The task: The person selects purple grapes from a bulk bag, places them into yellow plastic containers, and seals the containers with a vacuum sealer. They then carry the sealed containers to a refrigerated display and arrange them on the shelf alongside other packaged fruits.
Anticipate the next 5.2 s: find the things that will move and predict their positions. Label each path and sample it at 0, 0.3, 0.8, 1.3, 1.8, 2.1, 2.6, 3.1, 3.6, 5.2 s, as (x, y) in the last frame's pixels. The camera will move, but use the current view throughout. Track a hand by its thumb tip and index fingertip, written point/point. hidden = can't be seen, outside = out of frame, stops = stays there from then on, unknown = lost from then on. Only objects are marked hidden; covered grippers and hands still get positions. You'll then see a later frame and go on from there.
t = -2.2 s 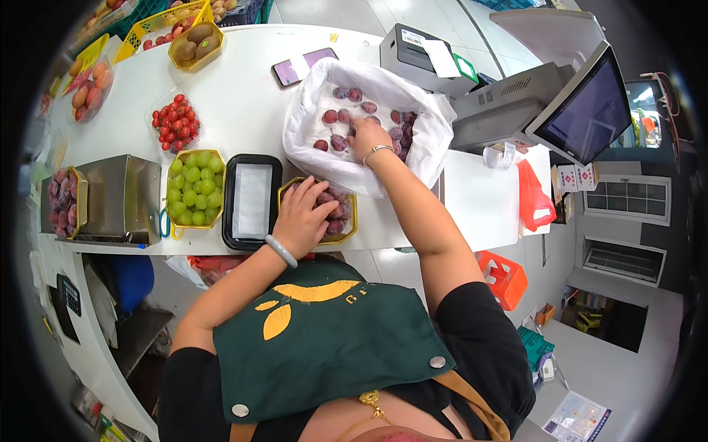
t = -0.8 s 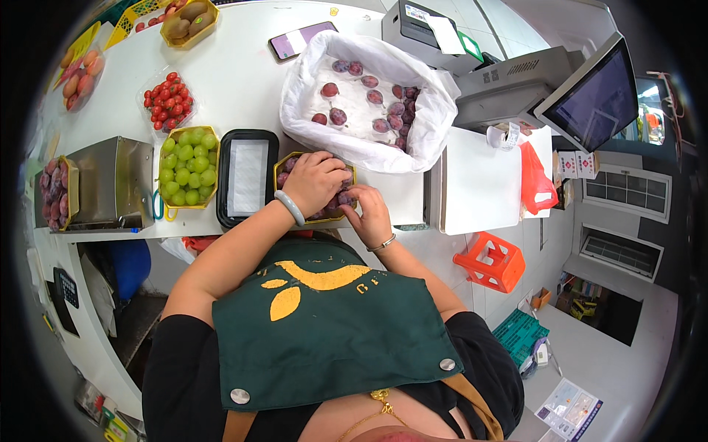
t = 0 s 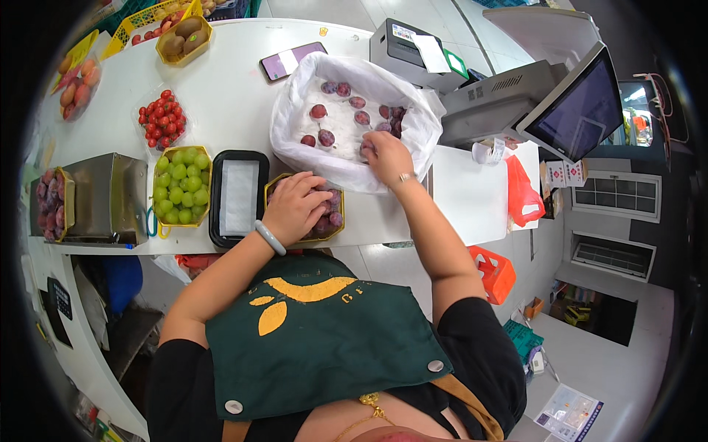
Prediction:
purple plum: (362, 117) (362, 117) (288, 195) (302, 192) hidden hidden hidden hidden hidden hidden
purple plum: hidden hidden hidden hidden hidden (371, 135) (332, 191) (309, 208) hidden hidden
left hand: (321, 209)/(328, 196) (283, 208)/(288, 193) (274, 205)/(275, 188) (286, 204)/(290, 190) (287, 206)/(287, 185) (284, 202)/(284, 184) (286, 200)/(286, 183) (285, 235)/(279, 217) (310, 236)/(311, 227) (270, 203)/(274, 180)
right hand: (369, 150)/(368, 141) (364, 125)/(370, 114) (298, 205)/(291, 184) (316, 199)/(303, 186) (375, 139)/(379, 121) (372, 139)/(369, 122) (330, 206)/(320, 174) (313, 216)/(314, 207) (348, 191)/(351, 185) (392, 135)/(396, 136)

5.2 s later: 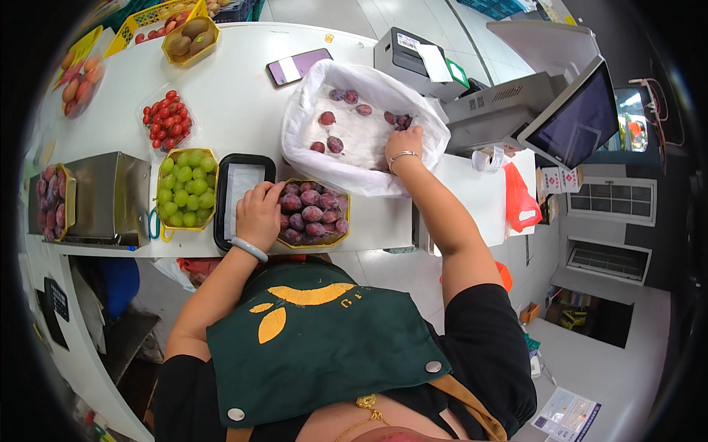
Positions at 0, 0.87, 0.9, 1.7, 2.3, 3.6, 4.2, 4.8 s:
left hand: (275, 207)/(280, 185) (266, 207)/(269, 193) (267, 206)/(270, 191) (311, 233)/(319, 220) (331, 230)/(334, 224) (320, 175)/(325, 166) (337, 163)/(336, 151) (353, 157)/(353, 149)
right hand: (395, 142)/(399, 143) (394, 130)/(398, 124) (388, 134)/(392, 128) (333, 235)/(332, 215) (330, 243)/(338, 231) (393, 163)/(392, 159) (391, 135)/(385, 130) (371, 151)/(368, 142)

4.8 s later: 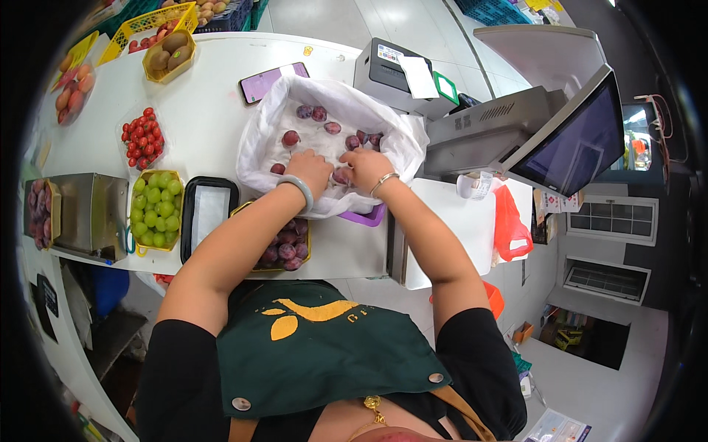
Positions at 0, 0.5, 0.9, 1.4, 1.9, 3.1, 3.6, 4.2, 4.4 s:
purple plum: hidden (324, 163) (211, 163) (30, 239) hidden hidden hidden hidden hidden
purple plum: (343, 175) (350, 145) (315, 123) (73, 189) (49, 190) hidden hidden hidden hidden
left hand: (324, 180)/(325, 171) (318, 172)/(321, 156) (207, 172)/(214, 142) (36, 243)/(29, 227) (47, 224)/(38, 207) (41, 209)/(41, 196) (40, 206)/(40, 201) (39, 207)/(37, 191) unknown
right hand: (344, 173)/(343, 163) (347, 155)/(348, 137) (327, 123)/(306, 114) (68, 213)/(67, 187) (50, 197)/(42, 187) (42, 200)/(42, 185) (68, 232)/(67, 214) (206, 198)/(221, 187) (375, 199)/(387, 189)

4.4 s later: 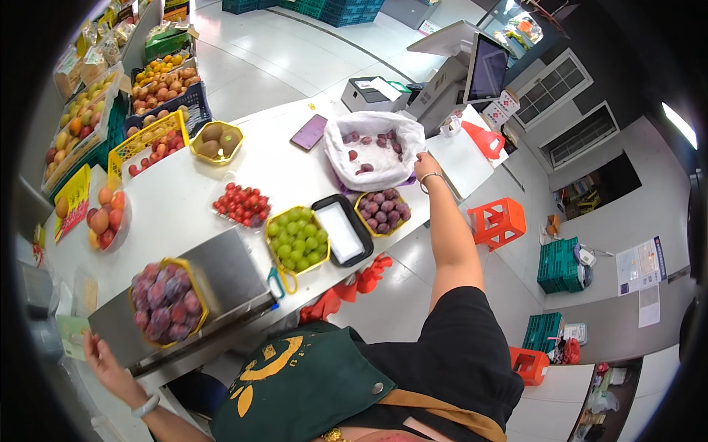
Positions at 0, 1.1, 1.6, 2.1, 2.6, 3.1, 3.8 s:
purple plum: hidden hidden hidden (353, 140) (331, 136) (144, 310) hidden
right hand: (415, 162)/(415, 155) (387, 145)/(389, 137) (386, 146)/(387, 141) (355, 145)/(355, 135) (334, 135)/(328, 133) (153, 314)/(134, 304) (186, 258)/(176, 242)

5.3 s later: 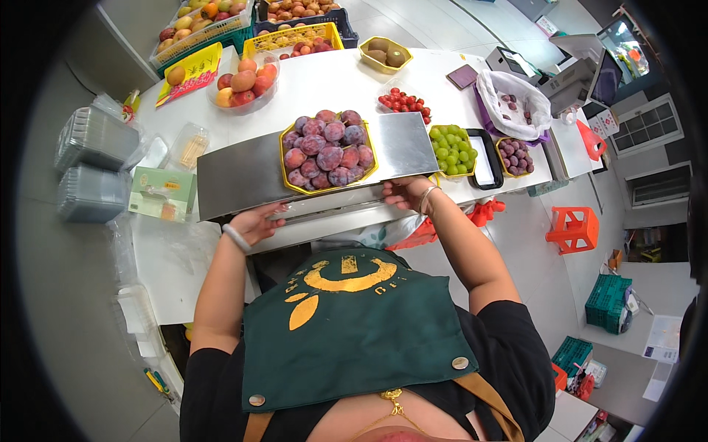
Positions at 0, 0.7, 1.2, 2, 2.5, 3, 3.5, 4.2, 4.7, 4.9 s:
sheet of clear cling film: (335, 202) (354, 253) (326, 152) (317, 169) (319, 164) (320, 161) (321, 160) stops
left hand: (276, 202)/(283, 204) (142, 317)/(145, 330) (280, 132)/(277, 122) (236, 160)/(242, 168) (261, 183)/(263, 188) (257, 187)/(264, 195) (272, 196)/(275, 182) (271, 187)/(285, 176) (253, 166)/(260, 163) (258, 172)/(262, 164)
right hand: (390, 178)/(385, 184) (561, 240)/(543, 258) (354, 121)/(351, 112) (386, 144)/(383, 167) (375, 143)/(379, 162) (388, 134)/(393, 146) (389, 132)/(393, 148) (390, 135)/(393, 146) (390, 135)/(392, 146) (397, 133)/(394, 142)

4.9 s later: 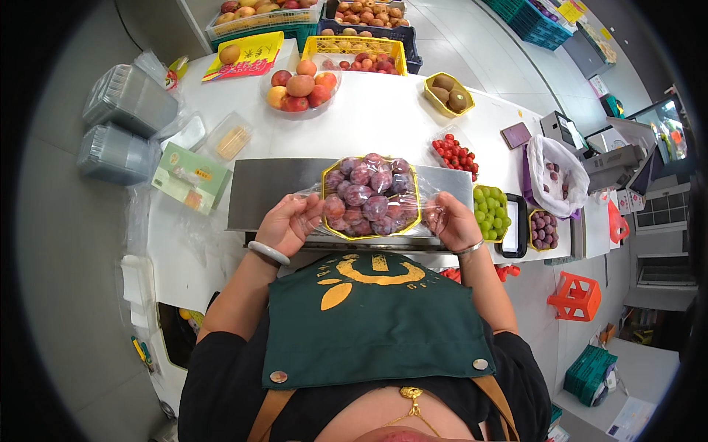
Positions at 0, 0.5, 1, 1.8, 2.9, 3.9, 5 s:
yellow tray of plums: (371, 197) (369, 199) (370, 198) (359, 290) (355, 296) (516, 354) (561, 251)
sheet of clear cling film: (371, 199) (372, 199) (370, 196) (357, 285) (355, 296) (513, 352) (559, 250)
left hand: (300, 197)/(305, 189) (310, 192)/(309, 182) (325, 183)/(330, 170) (312, 262)/(345, 264) (335, 266)/(352, 260) (535, 320)/(528, 329) (524, 229)/(521, 220)
right hand: (446, 190)/(440, 200) (432, 187)/(435, 196) (401, 201)/(404, 171) (404, 269)/(383, 264) (296, 250)/(299, 244) (525, 316)/(507, 305) (578, 263)/(566, 250)

